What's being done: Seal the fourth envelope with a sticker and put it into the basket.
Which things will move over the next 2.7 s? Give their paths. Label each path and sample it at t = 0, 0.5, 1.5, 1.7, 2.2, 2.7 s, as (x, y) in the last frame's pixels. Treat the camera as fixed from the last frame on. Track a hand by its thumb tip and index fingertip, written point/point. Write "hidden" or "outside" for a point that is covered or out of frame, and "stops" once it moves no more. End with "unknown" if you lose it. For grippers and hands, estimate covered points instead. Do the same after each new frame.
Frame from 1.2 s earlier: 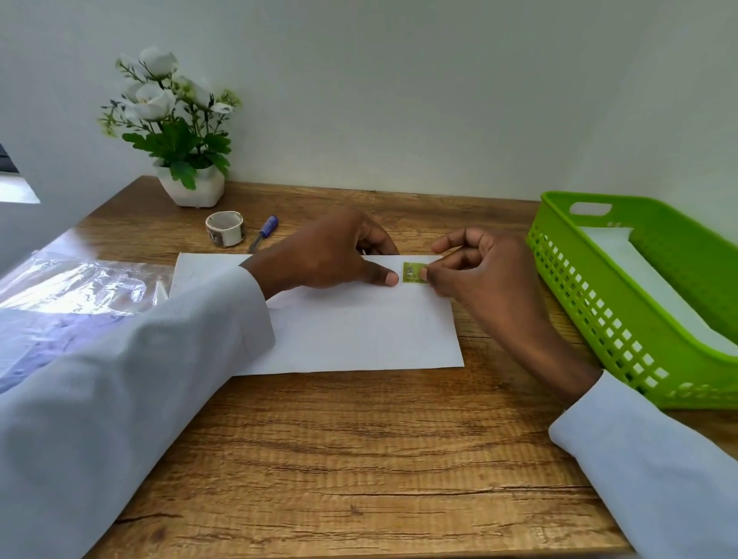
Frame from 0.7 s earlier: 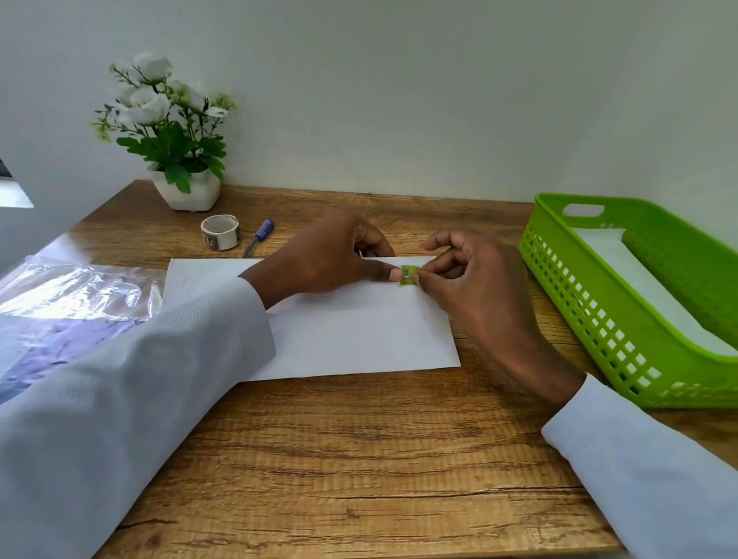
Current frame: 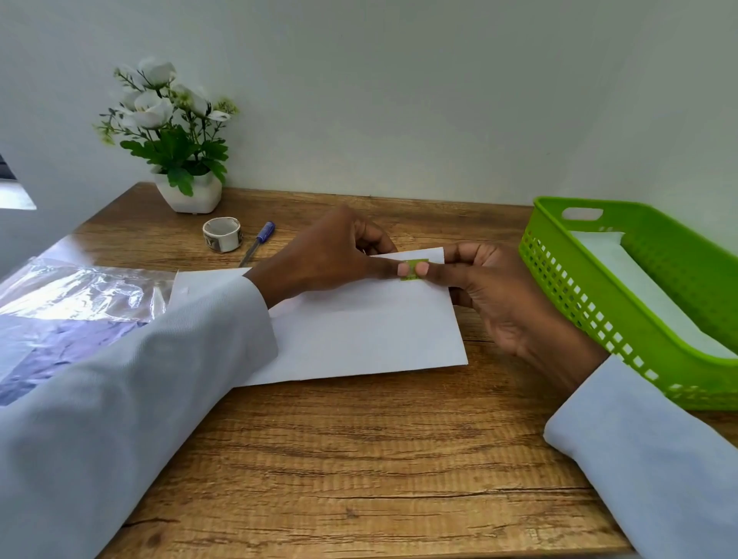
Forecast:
white envelope: (316, 313) (316, 314) (514, 232) (588, 232) (649, 279) (635, 303)
small green sticker: (415, 269) (414, 269) (659, 235) outside outside hidden
left hand: (409, 265)/(404, 263) (408, 268)/(408, 266) (407, 159)/(399, 161) (500, 145)/(493, 142) (592, 195)/(595, 194) (577, 234)/(589, 226)
right hand: (416, 270)/(418, 262) (420, 257)/(419, 257) (639, 245)/(644, 224) (731, 268)/(732, 244) outside (716, 368)/outside

